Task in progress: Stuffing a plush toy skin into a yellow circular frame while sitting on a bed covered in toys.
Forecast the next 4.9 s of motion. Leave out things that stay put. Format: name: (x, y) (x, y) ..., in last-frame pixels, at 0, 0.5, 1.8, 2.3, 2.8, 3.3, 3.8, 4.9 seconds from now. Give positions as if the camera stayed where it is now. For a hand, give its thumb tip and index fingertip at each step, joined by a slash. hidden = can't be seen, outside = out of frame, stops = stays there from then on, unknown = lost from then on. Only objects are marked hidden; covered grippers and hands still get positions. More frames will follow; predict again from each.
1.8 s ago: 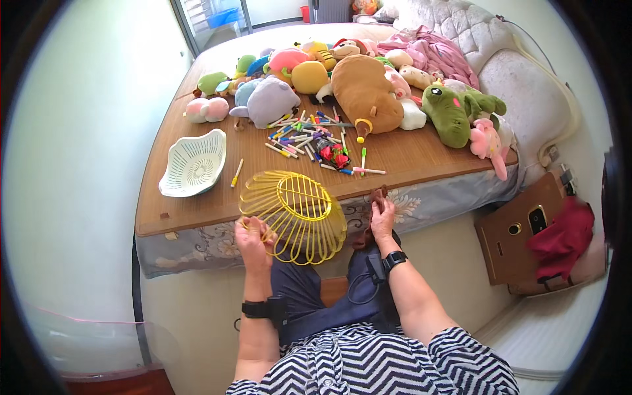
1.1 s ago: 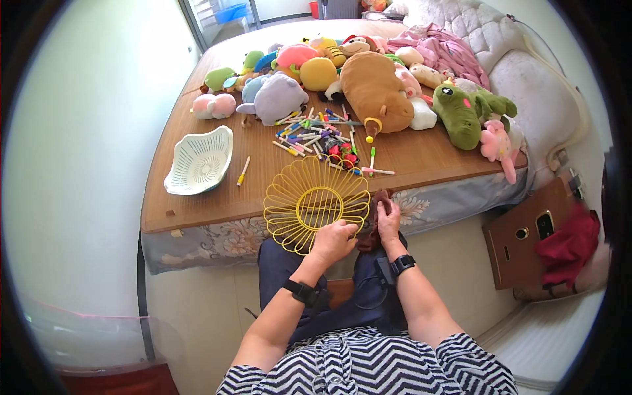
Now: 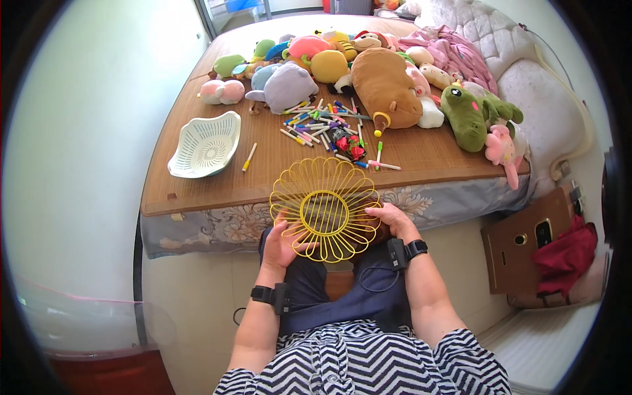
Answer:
yellow wire basket: (325, 209) (330, 218) (335, 220) (335, 222) (335, 221) (338, 221) (337, 222) (329, 217)
brown cloth: (373, 221) (385, 193) (376, 198) (373, 205) (378, 196) (368, 198) (374, 201) (371, 210)
left hand: (287, 223)/(293, 209) (305, 235)/(302, 213) (302, 221)/(315, 218) (298, 221)/(313, 218) (302, 222)/(313, 218) (298, 220)/(312, 219) (300, 220)/(312, 217) (315, 239)/(305, 218)
right hand: (367, 209)/(365, 205) (372, 161)/(377, 155) (360, 202)/(359, 187) (356, 220)/(351, 211) (359, 201)/(354, 179) (365, 201)/(355, 191) (368, 216)/(357, 206) (346, 225)/(344, 217)

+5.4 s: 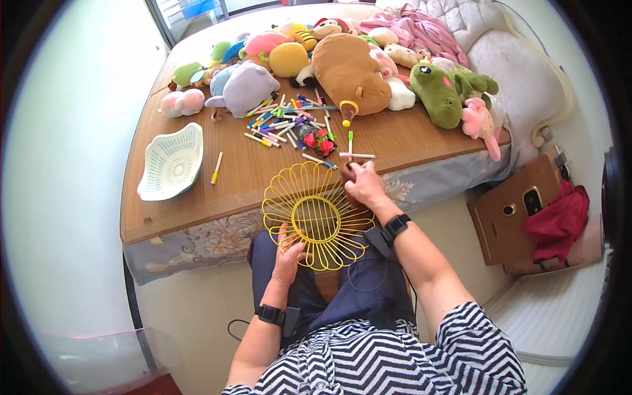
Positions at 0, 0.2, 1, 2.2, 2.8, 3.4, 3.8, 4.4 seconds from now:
brown cloth: (353, 182) (357, 186) (344, 181) (358, 202) (345, 180) (350, 194) (352, 192) (338, 182)
right hand: (347, 186)/(351, 172) (341, 199)/(344, 180) (342, 194)/(342, 179) (337, 217)/(339, 203) (334, 189)/(336, 168) (329, 207)/(322, 194) (328, 198)/(317, 180) (328, 190)/(320, 174)

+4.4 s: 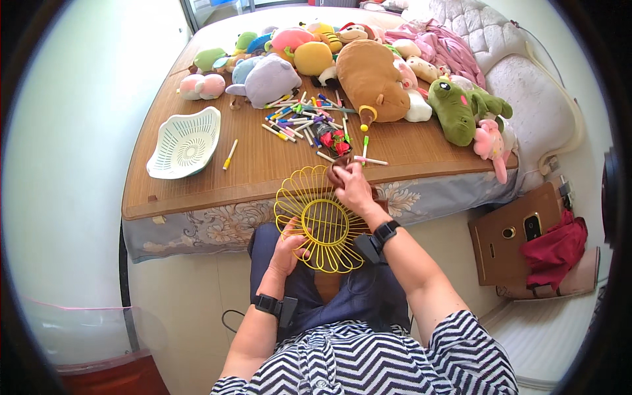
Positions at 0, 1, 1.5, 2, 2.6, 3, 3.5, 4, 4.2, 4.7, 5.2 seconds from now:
brown cloth: (351, 184) (354, 185) (363, 206) (359, 201) (337, 180) (359, 203) (343, 178) (358, 206) (363, 197) (359, 198) (348, 185)
left hand: (301, 236)/(300, 217) (284, 219)/(299, 217) (275, 217)/(300, 216) (279, 218)/(298, 217) (274, 216)/(299, 215) (275, 217)/(297, 216) (275, 216)/(299, 215) (275, 216)/(298, 216) (276, 215)/(300, 214) (280, 217)/(299, 216) (289, 221)/(298, 213)
right hand: (340, 190)/(334, 173) (336, 191)/(328, 171) (337, 219)/(327, 208) (331, 207)/(319, 190) (325, 190)/(310, 175) (334, 216)/(316, 203) (339, 189)/(330, 169) (335, 222)/(320, 207) (333, 203)/(323, 192) (332, 208)/(315, 187) (318, 187)/(304, 174)

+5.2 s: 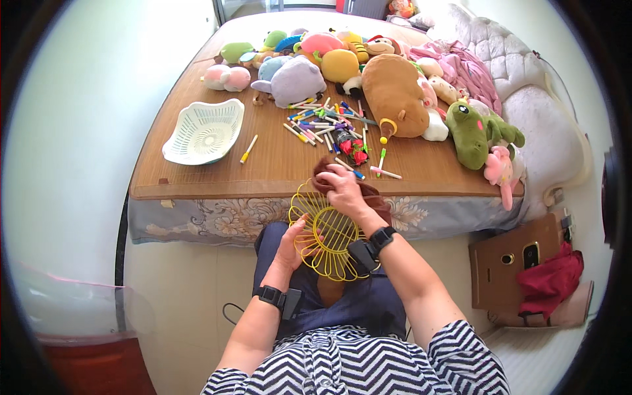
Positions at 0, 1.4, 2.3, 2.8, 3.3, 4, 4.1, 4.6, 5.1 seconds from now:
brown cloth: (361, 194) (379, 211) (369, 213) (367, 211) (363, 205) (361, 207) (361, 207) (369, 219) (362, 219)
left hand: (301, 222)/(309, 215) (307, 233)/(311, 216) (301, 218)/(314, 217) (299, 216)/(315, 216) (288, 213)/(315, 216) stops
right hand: (332, 192)/(320, 177) (379, 200)/(381, 183) (342, 223)/(329, 213) (329, 212)/(320, 194) (323, 202)/(317, 182) (321, 206)/(312, 186) (319, 207)/(309, 185) (336, 232)/(321, 217) (316, 225)/(303, 202)

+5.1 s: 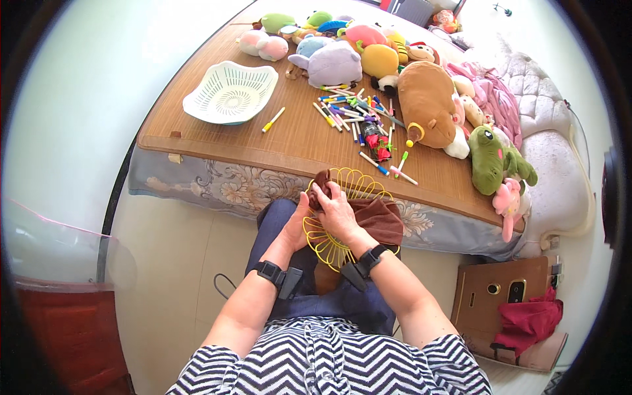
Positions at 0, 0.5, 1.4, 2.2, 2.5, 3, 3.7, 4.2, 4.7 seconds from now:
yellow wire basket: (345, 219) (343, 221) (342, 220) (341, 220) (341, 218) (341, 216) (331, 210) (334, 208) (336, 206)
brown cloth: (371, 215) (374, 218) (377, 221) (375, 223) (369, 225) (372, 219) (373, 222) (370, 230) (391, 229)
left hand: (299, 191)/(331, 199) (291, 191)/(328, 203) (291, 190)/(326, 202) (289, 189)/(327, 202) (294, 191)/(319, 199) (298, 193)/(319, 197) (268, 189)/(297, 182) (292, 205)/(306, 197) (298, 203)/(298, 187)
right hand: (324, 212)/(316, 185) (335, 211)/(332, 189) (334, 215)/(327, 199) (331, 224)/(324, 207) (316, 226)/(306, 210) (366, 211)/(363, 196) (376, 202)/(371, 195) (382, 215)/(379, 209) (406, 209)/(403, 200)

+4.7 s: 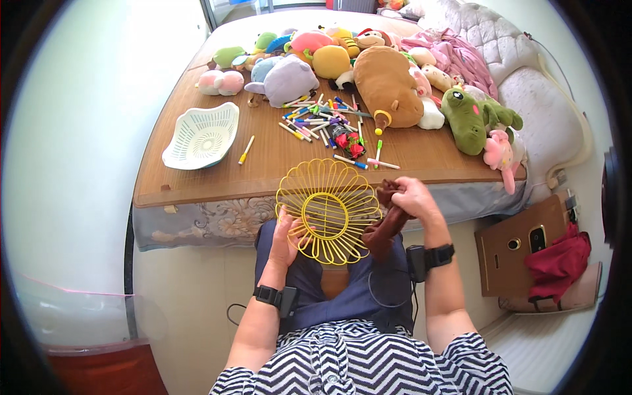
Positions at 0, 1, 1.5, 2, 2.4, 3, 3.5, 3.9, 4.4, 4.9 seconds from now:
yellow wire basket: (327, 212) (332, 216) (328, 218) (333, 219) (331, 220) (334, 221) (334, 222) (336, 222) (339, 224) (334, 225)
brown cloth: (386, 219) (375, 210) (371, 200) (361, 210) (371, 204) (352, 194) (371, 206) (356, 194) (376, 212) (368, 211)
left hand: (289, 218)/(288, 204) (286, 212)/(300, 205) (287, 212)/(299, 205) (287, 211)/(302, 205) (288, 211)/(303, 206) (289, 210)/(304, 206) (290, 209)/(307, 205) stops
right hand: (395, 196)/(391, 188) (344, 213)/(336, 205) (341, 199)/(342, 187) (340, 199)/(340, 188) (342, 201)/(337, 182) (334, 179)/(335, 162) (340, 212)/(334, 191) (331, 183)/(326, 164) (345, 216)/(333, 204) (331, 208)/(322, 185)

